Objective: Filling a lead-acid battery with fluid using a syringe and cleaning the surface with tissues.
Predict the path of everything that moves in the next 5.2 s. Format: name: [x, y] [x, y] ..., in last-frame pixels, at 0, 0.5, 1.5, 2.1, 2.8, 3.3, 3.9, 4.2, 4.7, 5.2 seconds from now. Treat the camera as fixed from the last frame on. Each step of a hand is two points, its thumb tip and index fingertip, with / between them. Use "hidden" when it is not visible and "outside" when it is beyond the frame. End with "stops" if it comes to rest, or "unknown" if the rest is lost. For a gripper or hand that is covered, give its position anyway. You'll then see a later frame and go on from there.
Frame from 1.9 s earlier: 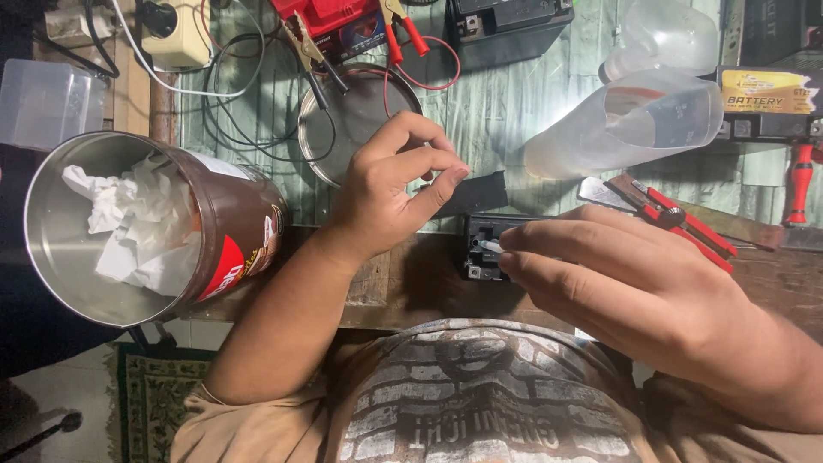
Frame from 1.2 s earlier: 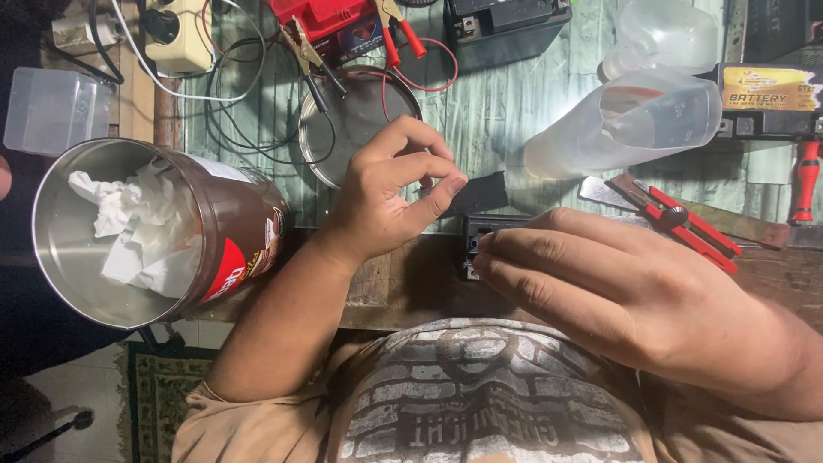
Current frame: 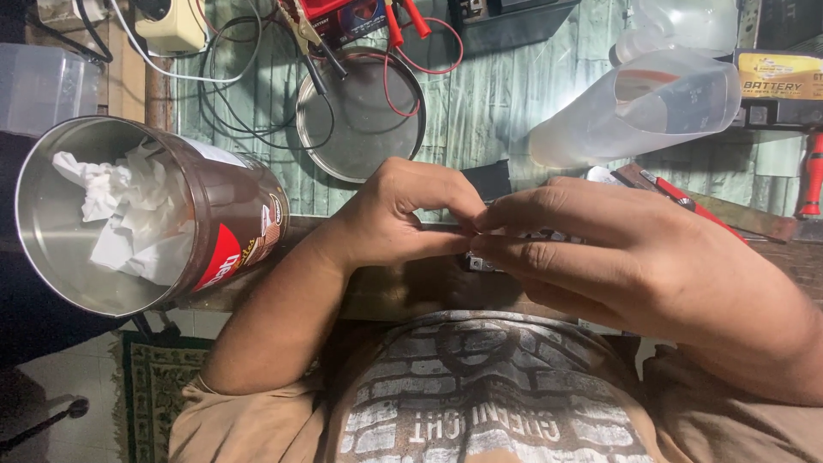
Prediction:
clear plastic syringe: hidden hidden hidden [485, 251] [487, 252] [486, 252] [489, 253] [492, 248] [503, 241] [490, 228]
right hand: [516, 282]/[474, 239] [512, 262]/[472, 245] [502, 284]/[484, 270] [500, 277]/[490, 272] [504, 282]/[495, 269] [497, 279]/[499, 272] [501, 279]/[502, 269] [500, 271]/[505, 262] [515, 259]/[529, 241] [490, 267]/[508, 208]

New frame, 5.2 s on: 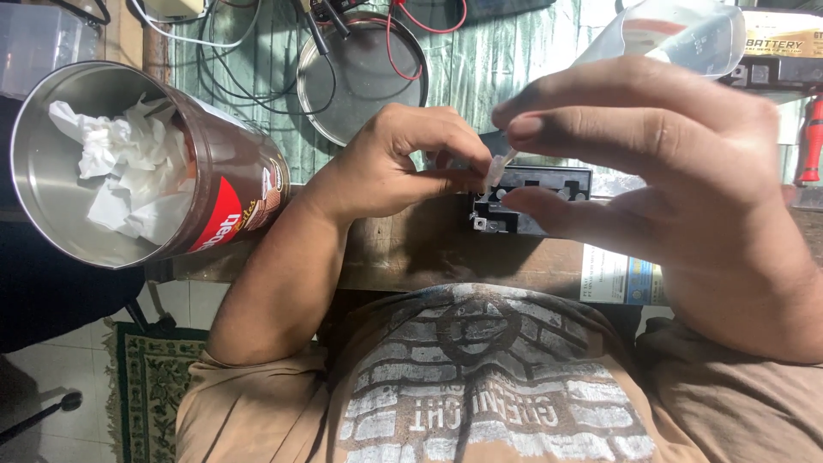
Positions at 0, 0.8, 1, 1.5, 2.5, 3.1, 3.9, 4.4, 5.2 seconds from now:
clear plastic syringe: [499, 165] [478, 146] [473, 142] [459, 130] [422, 88] [429, 88] [378, 47] [355, 33] [458, 152]
left hand: [482, 185]/[489, 173] [484, 183]/[492, 164] [484, 182]/[494, 166] [462, 161]/[455, 136] [434, 122]/[429, 98] [439, 122]/[431, 97] [379, 84]/[374, 66] [361, 61]/[357, 44] [434, 152]/[448, 152]
right hand: [501, 194]/[521, 123] [482, 184]/[503, 165] [476, 187]/[496, 171] [531, 196]/[504, 193] [513, 194]/[510, 195] [514, 195]/[520, 201] [455, 152]/[447, 154] [568, 184]/[540, 152] [571, 192]/[567, 186]

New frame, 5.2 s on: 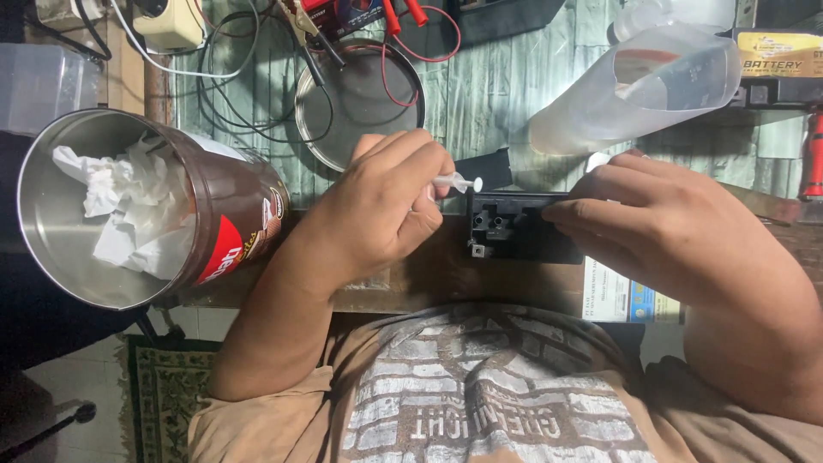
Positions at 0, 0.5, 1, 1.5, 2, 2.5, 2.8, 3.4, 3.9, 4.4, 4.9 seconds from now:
clear plastic syringe: [453, 183] [466, 161] [477, 143] stops
small black rubber cap: hidden hidden hidden hidden hidden hidden hidden [439, 206] [407, 208] [393, 208] hidden
left hand: [428, 191]/[442, 189] [372, 175]/[403, 160] [441, 140]/[473, 131] [497, 161]/[501, 162] [494, 214]/[494, 236] [481, 211]/[476, 212] [371, 217]/[369, 217] [436, 229]/[436, 205] [403, 211]/[403, 207] [392, 214]/[383, 209] [517, 218]/[502, 224]
right hand: [566, 223]/[561, 217] [601, 256]/[587, 243] [588, 254]/[579, 240] [575, 229]/[557, 218] [558, 218]/[556, 220] [550, 220]/[530, 225] [540, 227]/[549, 227] [454, 227]/[443, 217] [535, 187]/[512, 188] [586, 232]/[563, 228] [573, 224]/[581, 228]

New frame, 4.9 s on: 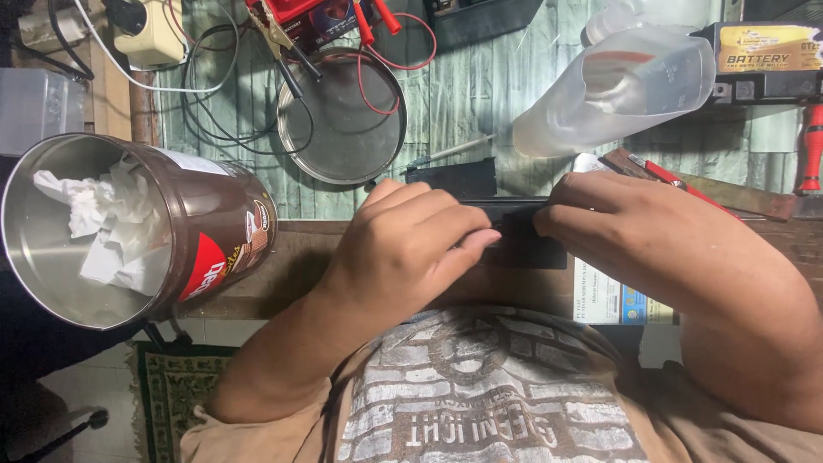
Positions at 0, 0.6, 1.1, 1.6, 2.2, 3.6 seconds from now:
left hand: [493, 228]/[477, 234] [532, 221]/[526, 237] [541, 227]/[535, 239] [523, 235]/[510, 247] [355, 227]/[356, 231] [362, 214]/[343, 235]
right hand: [554, 230]/[562, 234] [648, 259]/[638, 249] [635, 251]/[634, 246] [615, 250]/[614, 250] [424, 208]/[421, 210] [515, 143]/[508, 169]

